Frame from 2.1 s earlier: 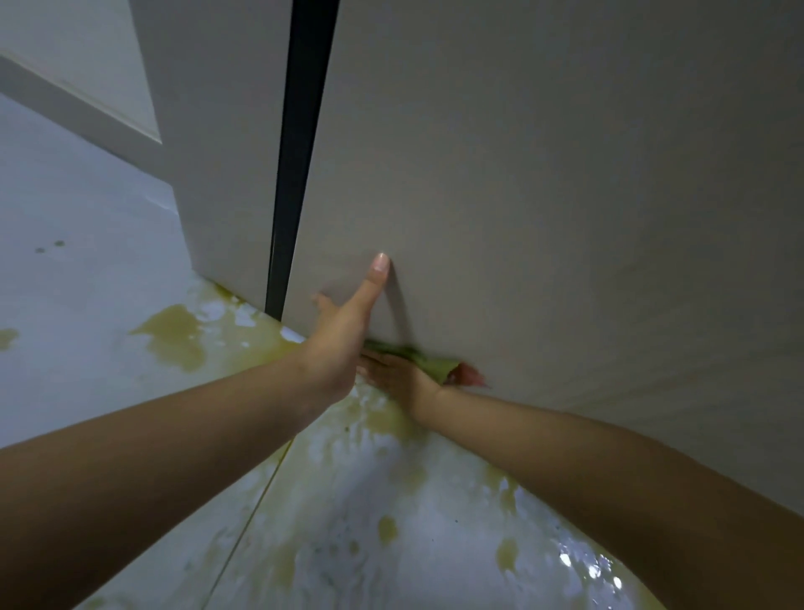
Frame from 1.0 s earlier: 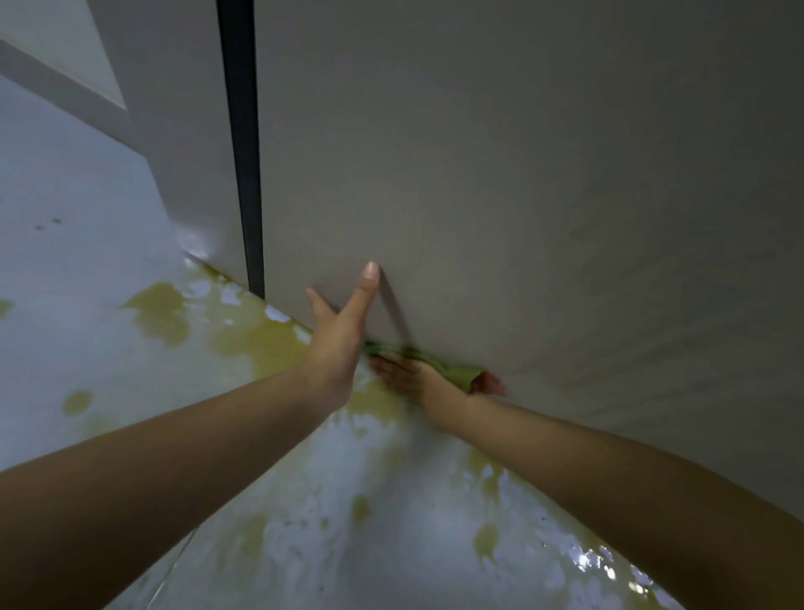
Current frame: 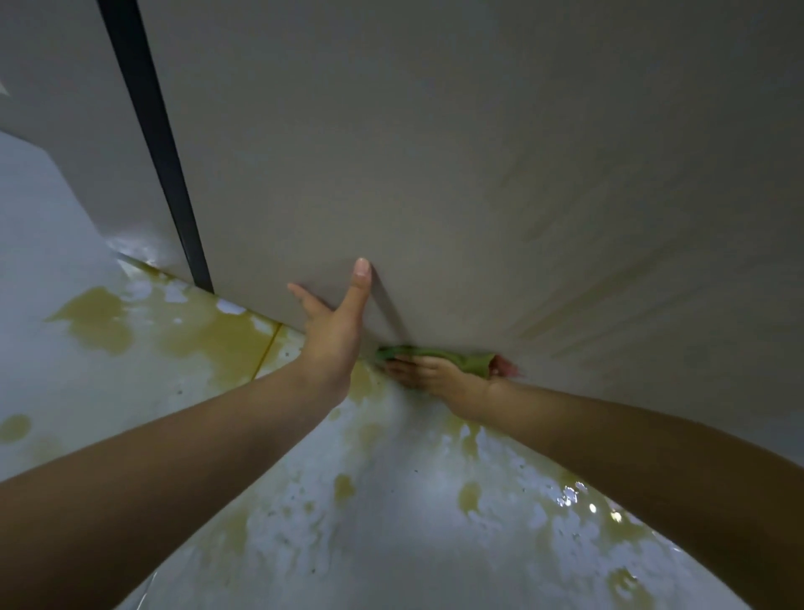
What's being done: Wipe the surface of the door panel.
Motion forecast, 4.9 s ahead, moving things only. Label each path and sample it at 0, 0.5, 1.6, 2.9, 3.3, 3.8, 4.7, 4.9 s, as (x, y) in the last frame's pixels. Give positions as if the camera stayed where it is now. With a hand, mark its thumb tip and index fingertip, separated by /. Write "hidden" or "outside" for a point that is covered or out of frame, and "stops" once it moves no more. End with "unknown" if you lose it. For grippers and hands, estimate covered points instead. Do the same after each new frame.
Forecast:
green and pink cleaning cloth: (447, 363) (525, 358) (609, 139) (492, 312) (575, 363) (488, 381) (609, 423) (572, 405)
left hand: (364, 253)/(286, 273) (361, 241)/(307, 255) (329, 209)/(337, 222) (332, 251)/(326, 250) (454, 276)/(350, 282) (436, 280)/(352, 290) (477, 287)/(381, 308) (532, 291)/(407, 312)
right hand: (418, 392)/(389, 378) (496, 370)/(443, 338) (527, 176)/(528, 79) (445, 302)/(414, 273) (543, 361)/(498, 331) (456, 410)/(424, 386) (584, 445)/(536, 414) (548, 430)/(514, 408)

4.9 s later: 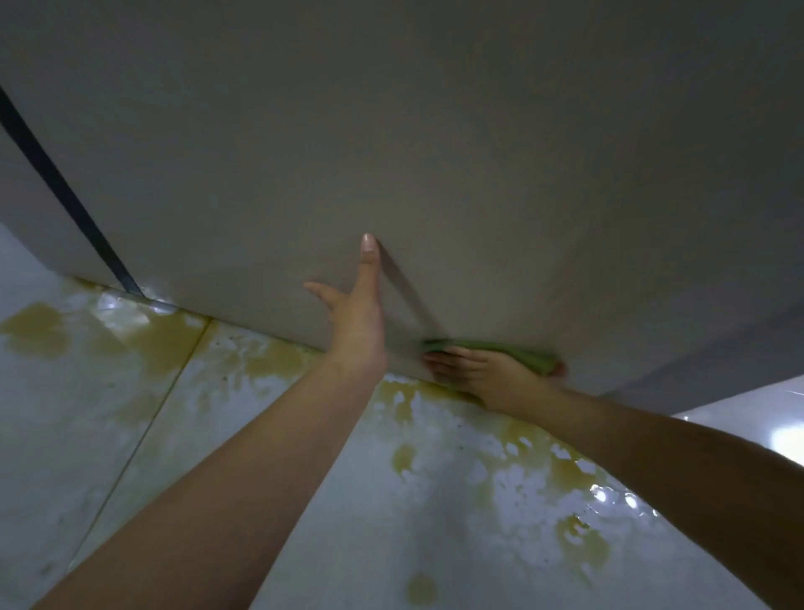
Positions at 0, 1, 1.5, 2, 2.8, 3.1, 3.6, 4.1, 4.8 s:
green and pink cleaning cloth: (496, 357) (552, 371) (580, 378) (547, 385) (494, 366) (582, 381) (599, 285) (560, 325) (565, 320)
left hand: (371, 230)/(301, 281) (372, 238)/(303, 282) (369, 240)/(305, 284) (366, 241)/(304, 283) (375, 234)/(303, 282) (372, 233)/(303, 282) (368, 234)/(304, 278) (378, 229)/(316, 264) (353, 250)/(309, 275)

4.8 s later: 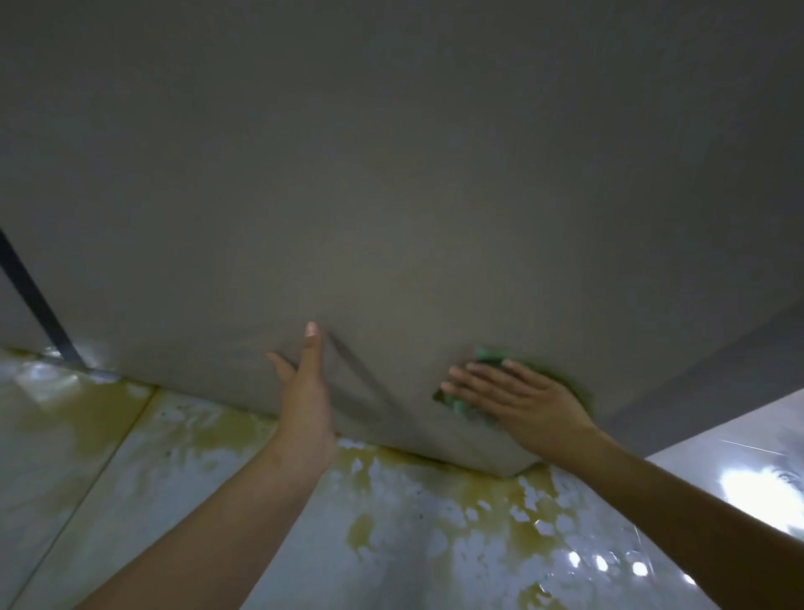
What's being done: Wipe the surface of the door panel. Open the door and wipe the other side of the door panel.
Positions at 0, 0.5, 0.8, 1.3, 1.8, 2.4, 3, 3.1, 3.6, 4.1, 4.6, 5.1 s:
green and pink cleaning cloth: (509, 381) (416, 356) (445, 411) (514, 446) (549, 451) (537, 520) (311, 536) (263, 533) outside outside (36, 410) outside
left hand: (310, 318)/(266, 340) (281, 341)/(252, 342) (291, 344)/(253, 349) (302, 344)/(255, 345) (309, 341)/(258, 346) (345, 376)/(321, 368) (281, 472)/(312, 470) (246, 491)/(262, 461) outside outside/(31, 462) outside outside/(27, 420)
right hand: (497, 391)/(445, 371) (393, 364)/(350, 342) (433, 433)/(419, 419) (501, 480)/(458, 482) (541, 491)/(510, 474) (542, 529)/(531, 529) (313, 471)/(311, 471) (272, 452)/(281, 460) outside/(30, 456) outside (81, 271)/(93, 286) outside

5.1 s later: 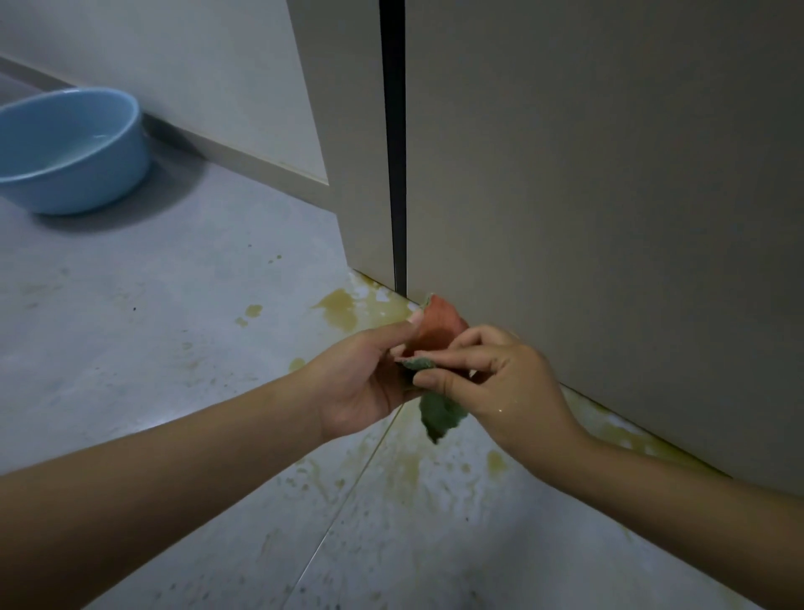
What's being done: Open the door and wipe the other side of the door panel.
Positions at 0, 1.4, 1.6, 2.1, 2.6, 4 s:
green and pink cleaning cloth: (437, 358) (419, 297) (353, 117) hidden hidden hidden
left hand: (424, 314)/(459, 337) (397, 243)/(408, 251) (333, 56)/(359, 122) unknown
right hand: (418, 370)/(408, 342) (464, 198)/(460, 221) outside/(404, 23) unknown

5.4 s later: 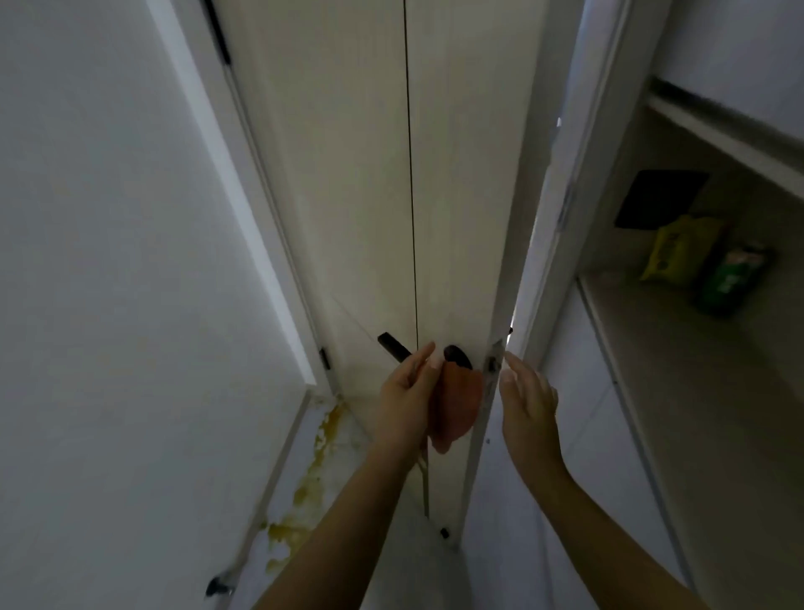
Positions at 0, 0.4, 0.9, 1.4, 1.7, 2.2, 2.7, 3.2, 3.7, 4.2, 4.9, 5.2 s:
green and pink cleaning cloth: (455, 402) (438, 304) (426, 84) outside outside outside outside outside outside outside outside outside
grey door with black stripe and handle: (383, 214) outside stops
left hand: (441, 356)/(435, 341) (433, 256)/(444, 243) (401, 51)/(403, 39) outside outside outside outside outside outside outside outside outside
right hand: (502, 372)/(493, 353) (468, 273)/(466, 270) (446, 32)/(449, 32) outside outside outside outside outside outside outside outside outside

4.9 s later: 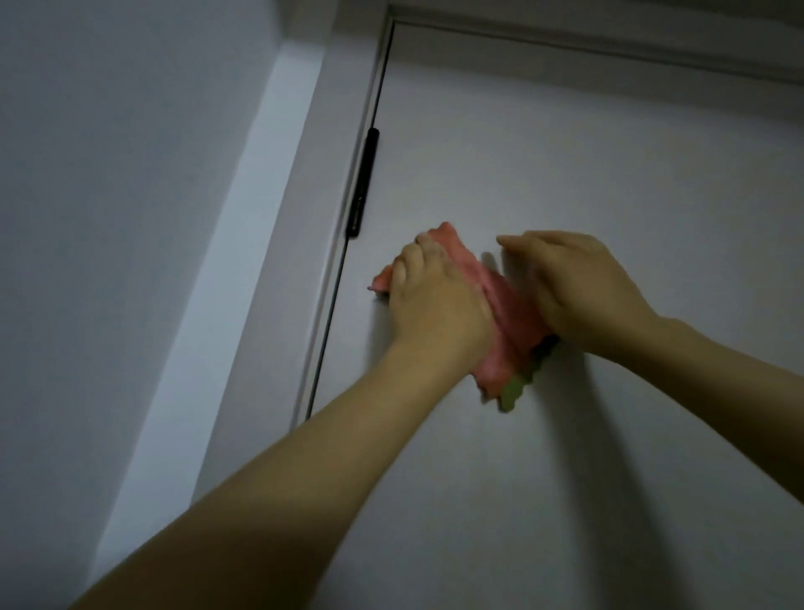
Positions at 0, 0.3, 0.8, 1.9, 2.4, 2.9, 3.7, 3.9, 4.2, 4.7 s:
green and pink cleaning cloth: (471, 312) (468, 271) (549, 288) (657, 268) (667, 228) (718, 204) outside outside outside outside
left hand: (463, 276)/(429, 227) (511, 232)/(462, 187) (591, 248)/(568, 197) (723, 250)/(702, 200) (739, 208)/(723, 160) (788, 179)/(785, 136) outside outside outside outside
right hand: (521, 272)/(499, 234) (613, 277)/(593, 258) (700, 311)/(684, 294) outside outside outside outside outside outside outside

